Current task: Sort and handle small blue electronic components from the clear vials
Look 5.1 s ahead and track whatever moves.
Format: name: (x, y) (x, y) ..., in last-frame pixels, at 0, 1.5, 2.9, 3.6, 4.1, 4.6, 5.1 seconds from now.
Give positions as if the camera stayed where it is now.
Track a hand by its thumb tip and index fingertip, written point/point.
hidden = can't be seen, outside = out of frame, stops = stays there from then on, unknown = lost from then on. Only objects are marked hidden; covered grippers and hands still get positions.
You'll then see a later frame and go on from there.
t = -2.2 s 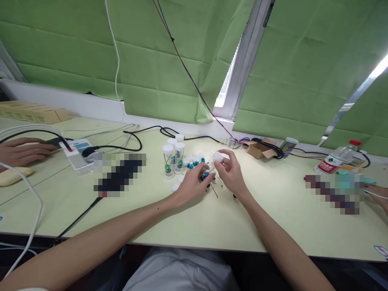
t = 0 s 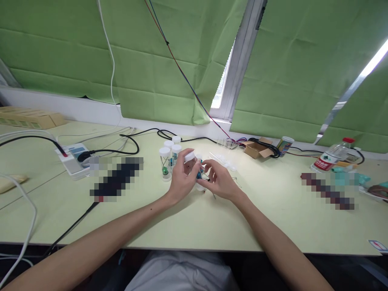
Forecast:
clear plastic vial with blue component: (196, 168) (234, 157) (213, 159) stops
white vial cap: (190, 156) (237, 148) (216, 147) stops
small blue component: hidden hidden (200, 170) hidden hidden hidden (201, 181)
left hand: (200, 162)/(195, 152) (205, 168)/(205, 168) (212, 187)/(213, 192) (206, 182)/(209, 181) (204, 184)/(207, 181) (205, 185)/(204, 185) (207, 182)/(205, 182)
right hand: (199, 181)/(200, 166) (228, 159)/(233, 156) (213, 167)/(214, 160) (215, 168)/(214, 168) (208, 178)/(205, 177) (211, 175)/(208, 174) (215, 175)/(213, 175)

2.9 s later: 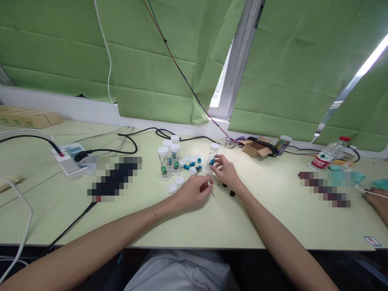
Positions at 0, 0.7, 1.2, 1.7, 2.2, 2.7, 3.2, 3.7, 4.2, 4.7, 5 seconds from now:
small blue component: (199, 169) hidden hidden hidden (200, 180) (201, 181) stops
left hand: (211, 186)/(212, 191) (205, 181)/(208, 181) (203, 183)/(206, 181) (204, 184)/(203, 185) (206, 182)/(204, 182) (206, 180)/(211, 181) (208, 185)/(213, 186) stops
right hand: (212, 166)/(213, 159) (214, 167)/(212, 167) (207, 177)/(204, 176) (210, 174)/(207, 173) (214, 174)/(212, 174) (213, 180)/(212, 182) (212, 179)/(213, 183) (211, 179)/(212, 183) stops

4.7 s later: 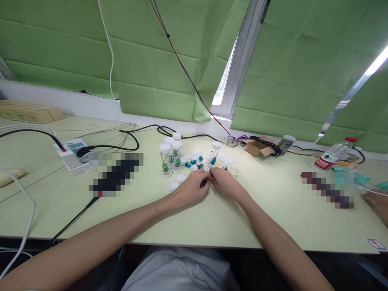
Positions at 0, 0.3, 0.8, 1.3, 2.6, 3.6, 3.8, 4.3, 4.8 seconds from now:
small blue component: (204, 183) (204, 182) (205, 178) stops
left hand: (208, 183)/(213, 185) (208, 182)/(213, 184) (208, 177)/(213, 178) (208, 178)/(211, 174) (209, 176)/(211, 175) (208, 176)/(210, 175) stops
right hand: (215, 177)/(212, 181) (214, 176)/(211, 179) (210, 170)/(211, 175) (211, 166)/(211, 169) (209, 167)/(209, 170) (208, 168)/(209, 171) (208, 168)/(209, 172) stops

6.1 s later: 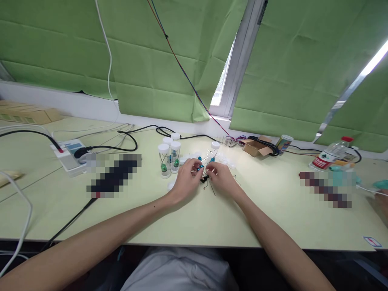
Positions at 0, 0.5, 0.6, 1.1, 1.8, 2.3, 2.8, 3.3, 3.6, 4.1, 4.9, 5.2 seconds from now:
left hand: (203, 168)/(203, 166) (204, 166)/(204, 164) (203, 166)/(203, 164) (203, 165)/(203, 164) (203, 165)/(203, 164) (203, 166)/(203, 164) (204, 167)/(204, 165) (203, 167)/(204, 166) (203, 169)/(204, 168) (203, 167)/(203, 166) (198, 161)/(200, 163) (198, 161)/(200, 164)

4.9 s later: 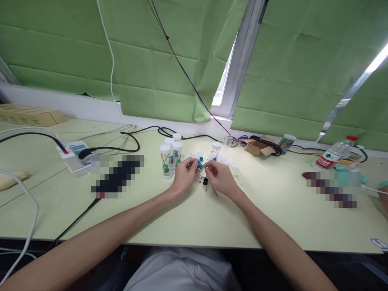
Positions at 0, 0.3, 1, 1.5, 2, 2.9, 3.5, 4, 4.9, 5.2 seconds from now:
thin dark metal pin: (207, 164) (207, 165) hidden hidden (206, 177) (207, 169) stops
left hand: (200, 161)/(201, 163) (200, 161)/(201, 164) (200, 162)/(201, 165) (201, 162)/(202, 165) (201, 162)/(202, 166) (202, 163)/(203, 169) (203, 164)/(203, 169) (204, 165)/(204, 170) (206, 167)/(207, 172) (206, 166)/(205, 168)
right hand: (207, 169)/(203, 170) (207, 169)/(204, 169) (212, 174)/(207, 175) (211, 176)/(208, 177) (210, 174)/(211, 178) (214, 166)/(215, 170) (214, 167)/(215, 171) stops

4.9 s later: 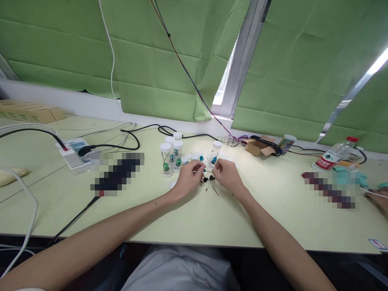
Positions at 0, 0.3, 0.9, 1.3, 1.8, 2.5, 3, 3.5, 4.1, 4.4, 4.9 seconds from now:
small blue component: (204, 170) (203, 170) (202, 167) (202, 166) (202, 165) (195, 165) (195, 163) (197, 162) stops
left hand: (206, 166)/(207, 171) (206, 165)/(205, 167) (203, 161)/(201, 163) (204, 161)/(200, 160) (204, 161)/(200, 163) (204, 164)/(201, 163) (204, 162)/(199, 162) (205, 164)/(201, 161) (205, 165)/(202, 161) (205, 166)/(202, 161) (207, 167)/(205, 162)
right hand: (216, 169)/(217, 171) (216, 169)/(217, 172) (212, 171)/(214, 174) (210, 171)/(213, 174) (208, 174)/(210, 176) (202, 171)/(210, 177) (203, 170)/(210, 175) (207, 170)/(211, 175) (207, 171)/(211, 175) (207, 171)/(211, 176) (205, 173)/(208, 177)

